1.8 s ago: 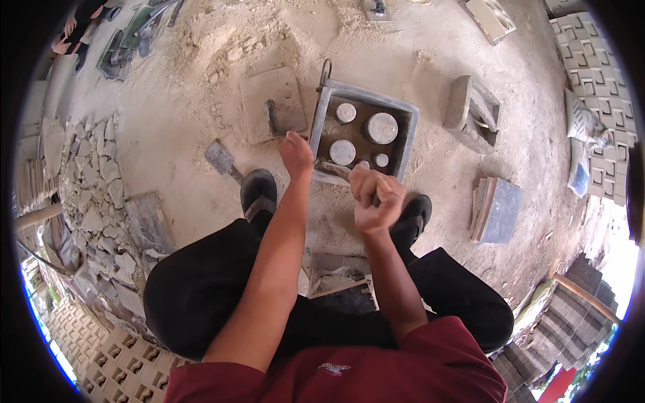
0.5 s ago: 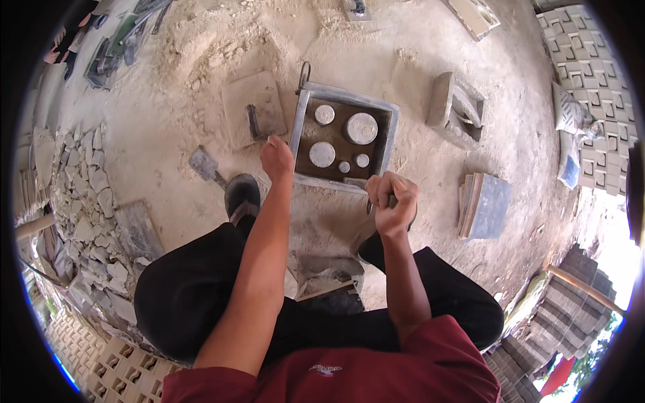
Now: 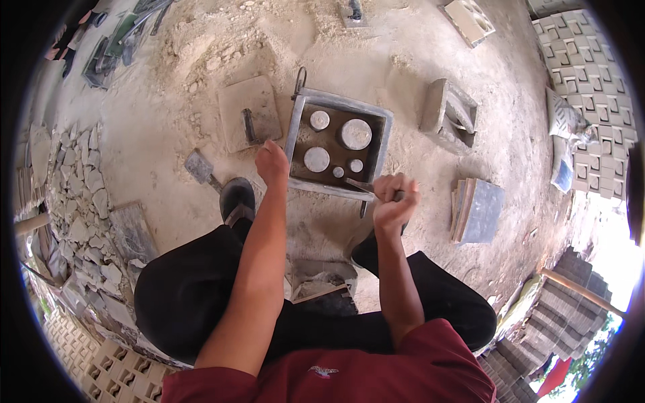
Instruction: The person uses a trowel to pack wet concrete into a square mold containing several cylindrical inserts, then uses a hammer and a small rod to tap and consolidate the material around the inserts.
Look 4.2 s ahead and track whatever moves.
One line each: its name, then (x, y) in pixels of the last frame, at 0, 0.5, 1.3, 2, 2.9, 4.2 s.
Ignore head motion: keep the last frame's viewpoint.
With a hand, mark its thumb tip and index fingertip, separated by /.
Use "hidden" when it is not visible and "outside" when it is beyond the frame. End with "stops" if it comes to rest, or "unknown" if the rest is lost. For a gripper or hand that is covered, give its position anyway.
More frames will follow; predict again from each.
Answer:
right hand: (418, 182)/(391, 197) (423, 189)/(393, 192) (387, 141)/(371, 160) (380, 105)/(361, 119) (365, 135)/(358, 158) (334, 110)/(325, 141)

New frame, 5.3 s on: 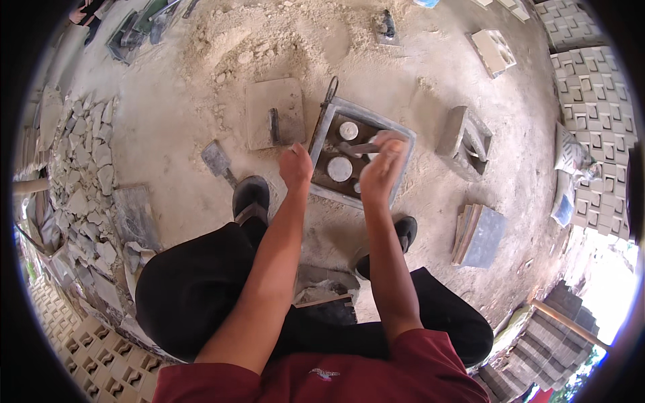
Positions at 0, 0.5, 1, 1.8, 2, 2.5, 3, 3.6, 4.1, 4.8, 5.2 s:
right hand: (399, 141)/(384, 145) (416, 156)/(394, 161) (433, 175)/(413, 190) (439, 182)/(421, 195) (434, 176)/(412, 185) (423, 157)/(397, 172) (415, 152)/(400, 167) (428, 158)/(407, 183) (421, 165)/(401, 187) (404, 126)/(398, 132) (397, 103)/(401, 108)

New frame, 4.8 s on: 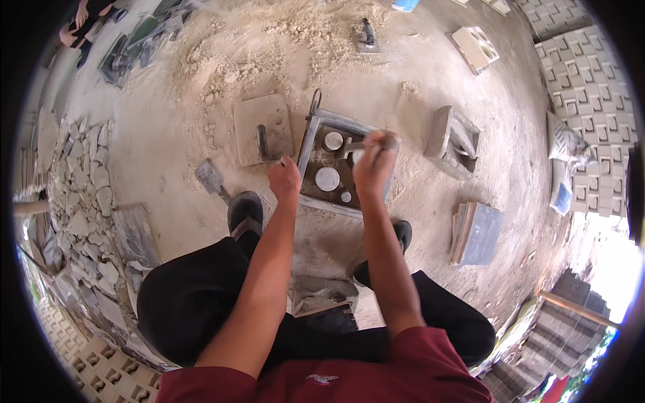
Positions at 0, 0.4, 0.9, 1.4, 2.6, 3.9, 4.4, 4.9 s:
right hand: (378, 131)/(374, 137) (370, 110)/(374, 114) (371, 134)/(378, 134) (382, 133)/(385, 135) (364, 142)/(368, 145) (399, 169)/(395, 191) (429, 158)/(412, 176) (427, 144)/(418, 161)

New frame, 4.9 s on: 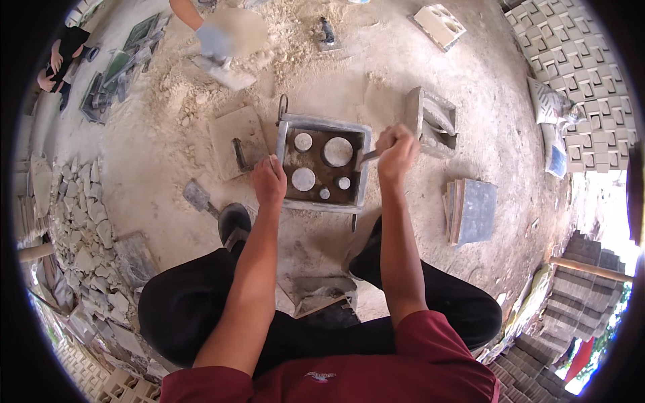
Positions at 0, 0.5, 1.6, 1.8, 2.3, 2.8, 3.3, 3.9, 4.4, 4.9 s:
left hand: (276, 157)/(274, 164) (281, 154)/(275, 163) (273, 154)/(270, 166) (275, 153)/(271, 165) (274, 152)/(271, 165) (265, 152)/(266, 164) (268, 153)/(269, 167) (266, 153)/(273, 164) (259, 155)/(273, 169) (262, 163)/(271, 169)
right hand: (396, 128)/(389, 147) (398, 183)/(384, 197) (369, 182)/(359, 201) (371, 173)/(357, 192) (376, 164)/(359, 181) (339, 139)/(330, 156) (316, 93)/(303, 112) (289, 111)/(292, 135) (330, 134)/(317, 158) (327, 148)/(314, 174)

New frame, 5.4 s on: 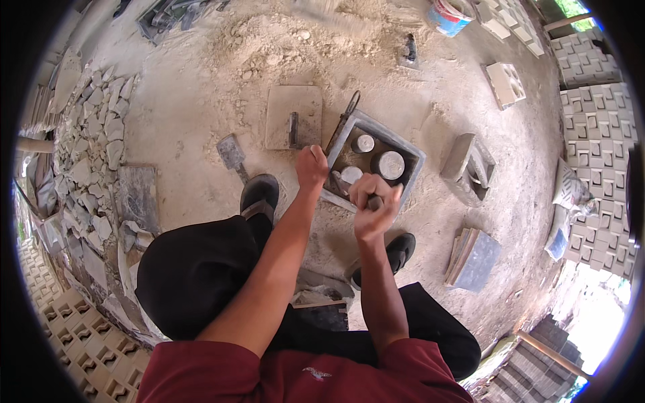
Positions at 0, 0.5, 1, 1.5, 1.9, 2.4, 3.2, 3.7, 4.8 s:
right hand: (399, 188)/(363, 202) (397, 213)/(387, 227) (405, 201)/(395, 218) (424, 178)/(409, 199) (444, 183)/(417, 199) (436, 205)/(419, 224) (396, 219)/(392, 235) (390, 198)/(383, 219) (368, 158)/(367, 181)

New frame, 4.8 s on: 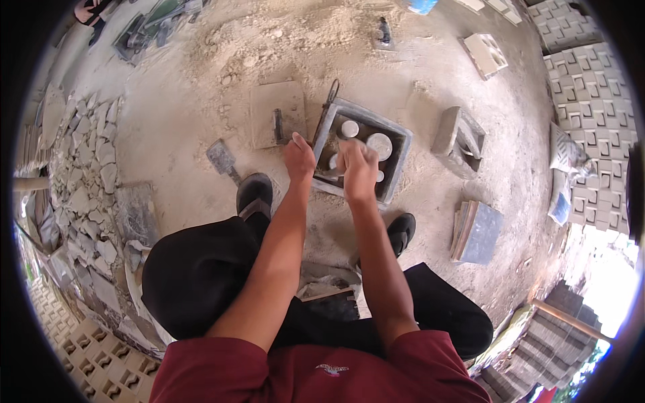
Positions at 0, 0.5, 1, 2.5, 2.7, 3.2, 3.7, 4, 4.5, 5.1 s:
left hand: (298, 130)/(306, 145) (301, 131)/(312, 146) (299, 130)/(306, 145) (307, 130)/(306, 149) (305, 132)/(305, 151) (298, 123)/(296, 140) (282, 143)/(284, 153) (288, 147)/(292, 162) (300, 140)/(298, 159) (288, 141)/(288, 159)
right hand: (348, 141)/(350, 164) (341, 167)/(339, 191) (368, 181)/(346, 194) (386, 204)/(378, 217) (406, 186)/(392, 207) (403, 183)/(397, 205) (421, 182)/(408, 204) (429, 203)/(414, 222) (416, 190)/(403, 213) (420, 197)/(400, 213)

